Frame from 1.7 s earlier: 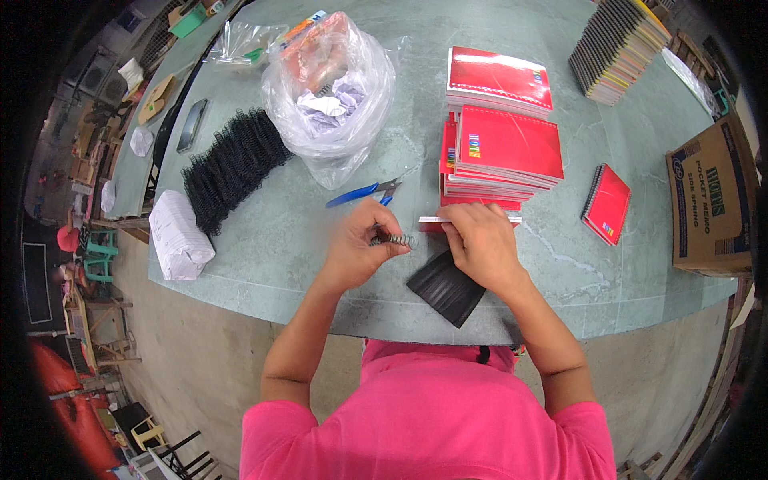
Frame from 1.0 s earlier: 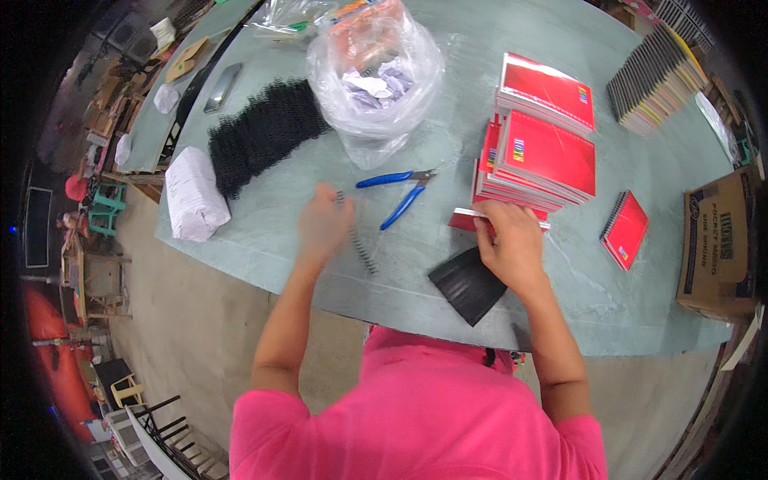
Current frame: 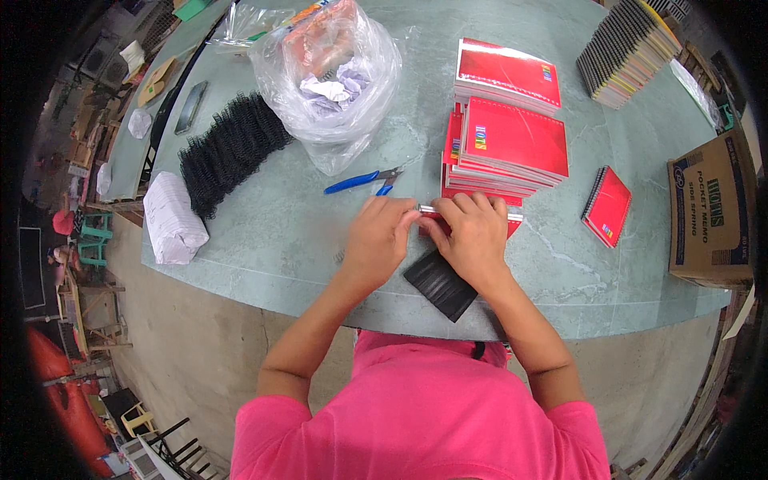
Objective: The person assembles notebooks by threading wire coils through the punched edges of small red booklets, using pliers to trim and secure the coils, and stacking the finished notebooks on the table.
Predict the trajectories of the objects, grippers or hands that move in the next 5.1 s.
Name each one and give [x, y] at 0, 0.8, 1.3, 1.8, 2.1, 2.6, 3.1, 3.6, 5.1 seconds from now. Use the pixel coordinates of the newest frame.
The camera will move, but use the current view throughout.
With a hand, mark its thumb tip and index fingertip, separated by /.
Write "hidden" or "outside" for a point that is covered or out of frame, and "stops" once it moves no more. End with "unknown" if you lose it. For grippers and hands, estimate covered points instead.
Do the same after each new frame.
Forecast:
black rubber pad: [442, 284] [442, 284] [442, 284] [442, 284] [461, 279] [410, 193] [419, 197] [441, 235] [442, 279]
black wire coil: [379, 230] [384, 221] [389, 220] [391, 214] [391, 208] [439, 201] [446, 195] [433, 188] [463, 218]
left hand: [414, 215]/[413, 202] [405, 235]/[397, 222] [408, 222]/[397, 224] [414, 222]/[406, 207] [452, 277]/[462, 239] [396, 201]/[409, 167] [401, 196]/[406, 167] [427, 218]/[445, 193] [467, 229]/[474, 208]
right hand: [427, 219]/[442, 212] [425, 214]/[429, 205] [433, 224]/[442, 216] [434, 225]/[440, 205] [468, 221]/[473, 209] [479, 222]/[476, 207] [477, 221]/[476, 206] [473, 224]/[471, 208] [477, 236]/[472, 222]

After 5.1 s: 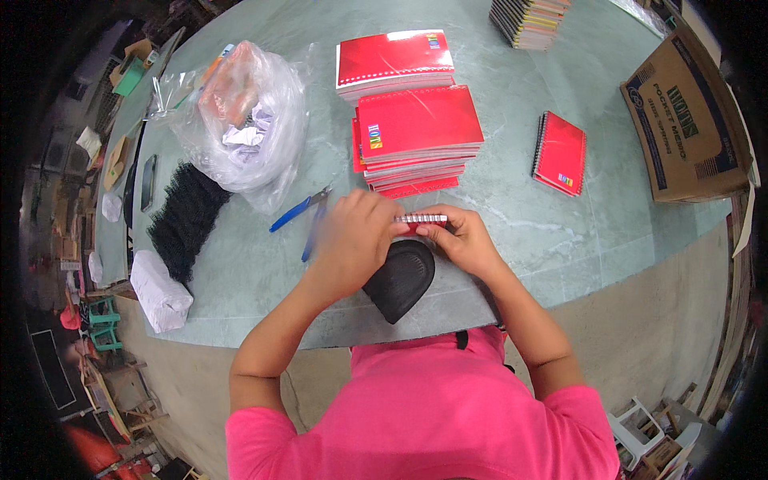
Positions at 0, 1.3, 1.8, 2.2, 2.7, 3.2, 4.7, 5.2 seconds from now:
blue-handled cutting pliers: [307, 212] [307, 212] [307, 212] [318, 218] [334, 248] [331, 253] [272, 207] [302, 222]
small red notebook: [402, 224] [394, 227] [395, 227] [410, 221] [398, 212] [406, 219] [572, 129] [561, 153]
black wire coil: [396, 218] [385, 221] [386, 220] [406, 221] [397, 204] [399, 215] hidden [541, 148]
left hand: [400, 229]/[400, 206] [429, 238]/[433, 219] [432, 233]/[432, 213] [314, 247]/[307, 209] [338, 268]/[347, 247] [344, 264]/[349, 261] [286, 203]/[275, 187] [308, 224]/[295, 203]
right hand: [418, 230]/[410, 218] [424, 234]/[417, 222] [428, 234]/[421, 220] [379, 236]/[370, 221] [354, 214]/[336, 199] [359, 223]/[357, 211] [592, 165]/[590, 151] [581, 168]/[586, 150]

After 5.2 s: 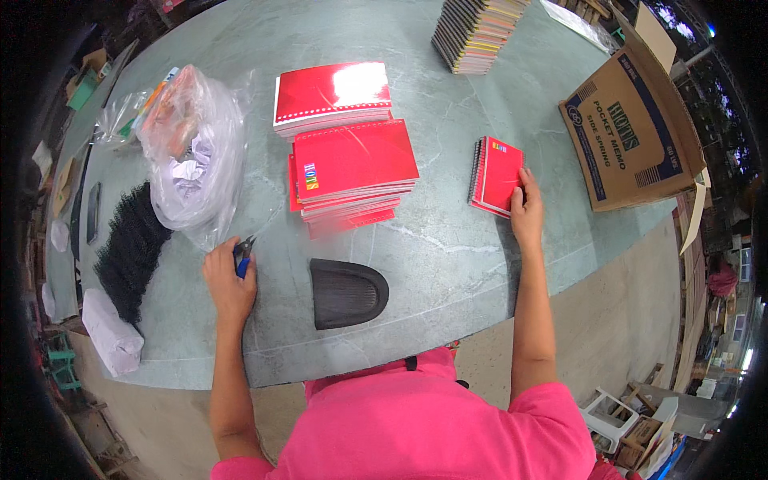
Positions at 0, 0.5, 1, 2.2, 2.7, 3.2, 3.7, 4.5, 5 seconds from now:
blue-handled cutting pliers: [242, 258] [259, 219] [263, 226] stops
small red notebook: [354, 157] [353, 164] [366, 234] [349, 261] [349, 248] stops
black wire coil: hidden hidden hidden hidden [92, 282] [216, 285] [217, 235] [260, 278] [274, 273]
black wire coil: hidden hidden hidden hidden [97, 285] [196, 301] [197, 282] stops
left hand: [248, 260]/[234, 239] [291, 238]/[274, 222] [343, 287]/[337, 262] [146, 263]/[136, 263] [95, 271]/[87, 269] [235, 277]/[223, 265] [235, 237]/[228, 223] [279, 276]/[266, 259] [285, 263]/[285, 259]
right hand: [518, 189]/[523, 170] [345, 207]/[322, 179] [384, 245]/[385, 210] [337, 268]/[333, 259] [339, 255]/[337, 246] [332, 259]/[330, 250] [326, 255]/[324, 245] [324, 254]/[321, 245] [329, 260]/[312, 247]

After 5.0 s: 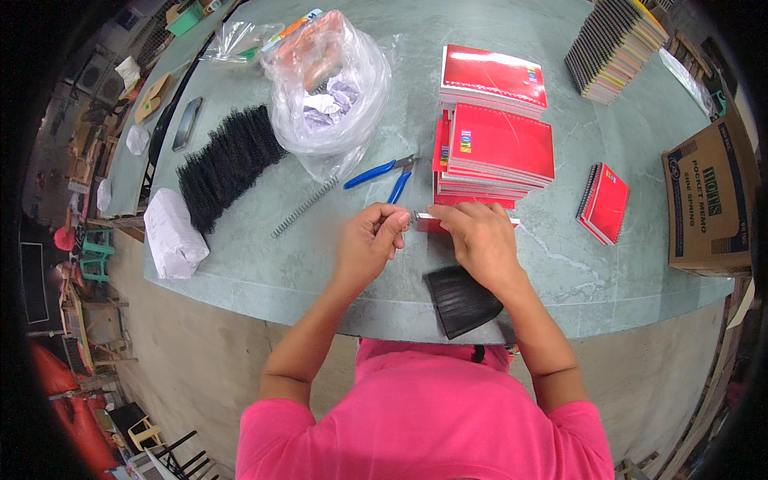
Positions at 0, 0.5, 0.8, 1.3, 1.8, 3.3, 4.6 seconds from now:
black rubber pad: [461, 301] [461, 301] [461, 301] [469, 306] [391, 199] [464, 227] [438, 281]
black wire coil: [390, 224] [388, 223] [388, 223] [377, 188] [429, 208] hidden [436, 216]
left hand: [405, 218]/[404, 215] [406, 225]/[400, 211] [406, 227]/[401, 212] [466, 304]/[469, 267] [402, 230]/[397, 193] [452, 214]/[459, 185] [487, 242]/[497, 227]
right hand: [450, 228]/[437, 210] [428, 222]/[425, 208] [422, 229]/[421, 213] [481, 227]/[481, 215] [482, 224]/[482, 209] [467, 231]/[458, 213] [468, 236]/[463, 223]

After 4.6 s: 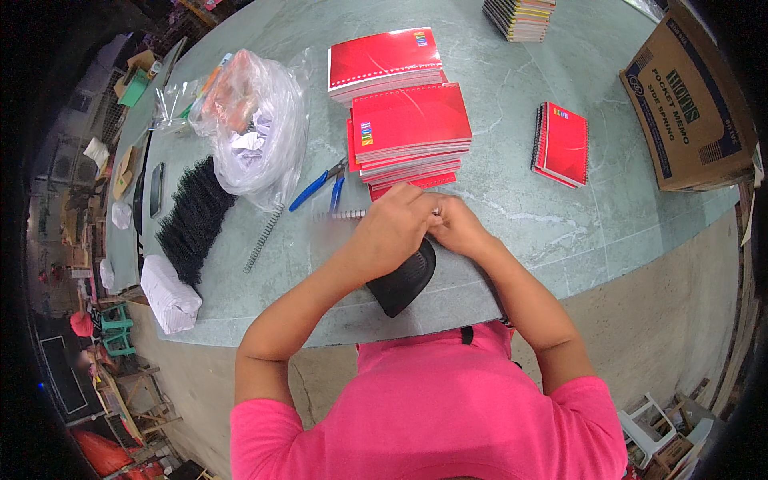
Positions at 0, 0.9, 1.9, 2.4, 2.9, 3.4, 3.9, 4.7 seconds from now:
blue-handled cutting pliers: [326, 184] [327, 231] [342, 233] [337, 257] [322, 211] [226, 162] [290, 217] hidden
small red notebook: [398, 216] [412, 209] [404, 217] [407, 218] [399, 235] [593, 166] [557, 136] [563, 139]
black wire coil: [374, 214] [404, 206] [405, 211] [409, 215] [393, 232] [617, 148] [580, 141] [541, 136]
left hand: [431, 225]/[436, 207] [329, 251]/[324, 223] [342, 247]/[339, 234] [344, 256]/[364, 261] [338, 220]/[335, 213] [243, 154]/[233, 144] [308, 216]/[295, 198] unknown
right hand: [417, 223]/[410, 211] [372, 214]/[366, 196] [366, 216]/[356, 202] [366, 216]/[370, 204] [355, 238]/[355, 225] [592, 146]/[602, 116] [537, 114]/[572, 98] [548, 152]/[575, 119]

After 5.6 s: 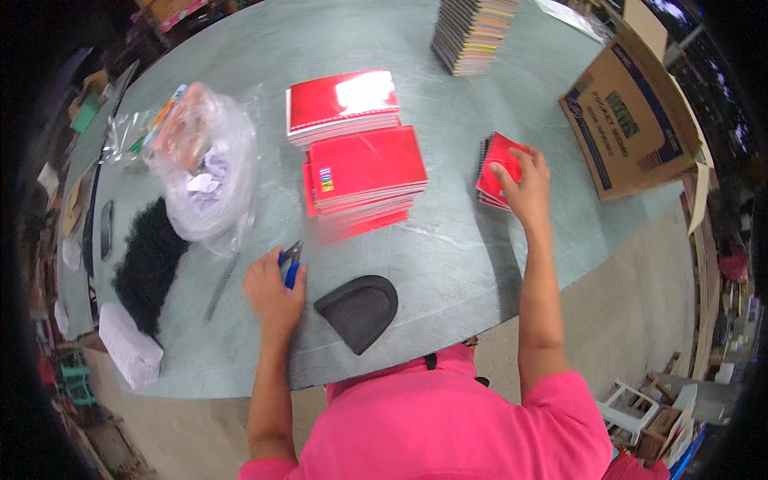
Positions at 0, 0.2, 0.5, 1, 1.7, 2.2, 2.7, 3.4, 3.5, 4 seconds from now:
blue-handled cutting pliers: [289, 264] [289, 231] [285, 229] [278, 238] stops
black rubber pad: [359, 312] [359, 312] [359, 312] [359, 312] [359, 312] [359, 312] [359, 312] [368, 323] [373, 321] [274, 263]
small red notebook: [366, 161] [366, 161] [375, 171] [353, 262] [357, 246] [360, 250] [358, 249] [355, 250] [351, 255] [360, 241]
black wire coil: [221, 287] [221, 287] [221, 287] [221, 287] [234, 286] [281, 283] [279, 279] [275, 273] [282, 281] [310, 257]
left hand: [300, 269]/[277, 247] [302, 245]/[279, 226] [297, 262]/[281, 237] [338, 277]/[329, 259] [245, 281]/[246, 279] [302, 273]/[300, 267] [302, 275]/[291, 263] [350, 308]/[339, 288] [362, 315]/[352, 291] [288, 289]/[278, 250]
right hand: [491, 165]/[513, 150] [390, 187]/[393, 151] [367, 210]/[348, 190] [391, 252]/[393, 215] [346, 248]/[338, 240] [341, 257]/[328, 247] [331, 260]/[321, 249] [315, 273]/[309, 258] [321, 269]/[315, 254] [376, 246]/[370, 234]

